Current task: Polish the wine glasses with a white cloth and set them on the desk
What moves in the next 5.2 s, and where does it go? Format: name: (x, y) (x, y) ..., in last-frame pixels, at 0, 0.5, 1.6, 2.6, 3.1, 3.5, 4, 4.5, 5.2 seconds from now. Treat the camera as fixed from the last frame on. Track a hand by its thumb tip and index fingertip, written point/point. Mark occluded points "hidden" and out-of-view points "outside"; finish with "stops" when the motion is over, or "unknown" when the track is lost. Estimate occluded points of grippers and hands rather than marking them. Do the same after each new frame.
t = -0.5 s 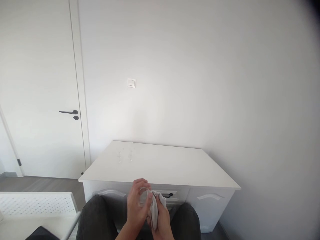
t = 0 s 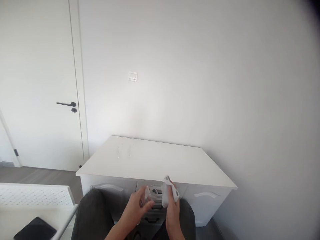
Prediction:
white cloth: (169, 191) (151, 198) (168, 158) (167, 164) (167, 163) (166, 163) (170, 180) (157, 204) (152, 213)
clear wine glass: (154, 197) (141, 217) (169, 155) (165, 152) stops
clear wine glass: (130, 153) (130, 153) (130, 153) (130, 153) (129, 149) (130, 169) (122, 193) (129, 209) (131, 205)
left hand: (153, 200)/(150, 189) (138, 195)/(143, 198) (136, 194)/(130, 213) (131, 153)/(132, 155) (138, 149)/(137, 149) (146, 164)/(143, 169) (143, 182)/(140, 184) (153, 204)/(148, 202) (142, 205)/(135, 201)
right hand: (167, 187)/(165, 182) (153, 197)/(150, 190) (165, 156)/(167, 156) (165, 164)/(167, 163) unknown

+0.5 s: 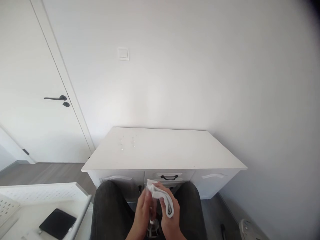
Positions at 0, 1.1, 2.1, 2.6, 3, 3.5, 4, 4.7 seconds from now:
white cloth: (162, 195) (175, 147) (174, 152) (174, 152) (173, 152) (180, 171) (169, 202) (164, 210)
clear wine glass: (153, 217) (176, 143) (171, 141) stops
clear wine glass: (134, 143) (134, 143) (134, 143) (133, 141) (136, 162) (130, 188) (140, 202) (141, 197)
left hand: (147, 191)/(153, 192) (145, 188)/(141, 207) (135, 146)/(136, 147) (141, 140)/(141, 140) (152, 158)/(149, 162) (151, 180)/(147, 180) (164, 202)/(158, 199) (152, 204)/(145, 198)
right hand: (163, 195)/(159, 187) (171, 144)/(173, 144) (172, 153)/(174, 152) unknown

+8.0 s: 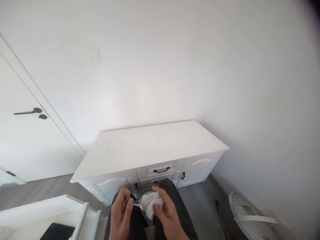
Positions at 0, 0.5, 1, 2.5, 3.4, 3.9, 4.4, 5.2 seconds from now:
white cloth: (151, 203) (156, 208) (155, 209) (155, 185) (156, 215) (158, 210) (159, 217) (159, 218)
clear wine glass: (142, 203) (146, 207) (144, 207) (149, 195) (152, 227) (152, 225) (155, 227) (155, 226)
right hand: (153, 208)/(149, 192) (158, 212)/(151, 203) (158, 213)/(152, 204) (172, 188)/(167, 184) (158, 232)/(155, 225) (170, 227)/(157, 209) (155, 230)/(155, 219) (156, 229)/(154, 223)

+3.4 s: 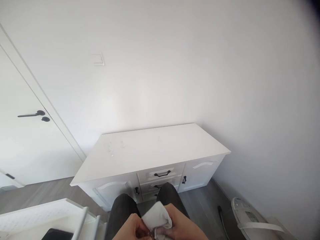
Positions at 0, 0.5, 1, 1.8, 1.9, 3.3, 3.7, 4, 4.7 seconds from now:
white cloth: (157, 220) (160, 215) (160, 221) (160, 223) (160, 221) (151, 212) (175, 177) (157, 198) (169, 183)
clear wine glass: (154, 232) (153, 230) (156, 233) (156, 232) (155, 229) (146, 224) (148, 200) (141, 190) (135, 190)
right hand: (159, 238)/(156, 230) (172, 232)/(158, 214) (156, 236)/(156, 224) (157, 235)/(155, 229) (156, 227)/(154, 221) (156, 218)/(151, 199) (167, 182)/(169, 174) (166, 187)/(152, 193) (176, 182)/(171, 181)

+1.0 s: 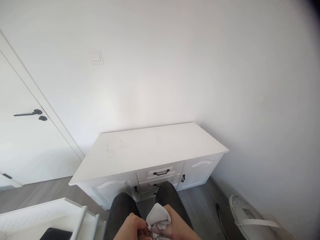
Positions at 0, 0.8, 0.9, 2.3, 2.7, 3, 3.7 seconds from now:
white cloth: (159, 220) (160, 222) (159, 220) (150, 211) (174, 176) (156, 197) (168, 182)
clear wine glass: (155, 231) (155, 230) (154, 228) (145, 223) (147, 199) (141, 189) (134, 189)
right hand: (155, 234)/(155, 223) (156, 233)/(154, 227) (155, 225)/(153, 220) (155, 217)/(150, 198) (166, 181)/(168, 173) (166, 186)/(151, 191) (175, 180)/(171, 180)

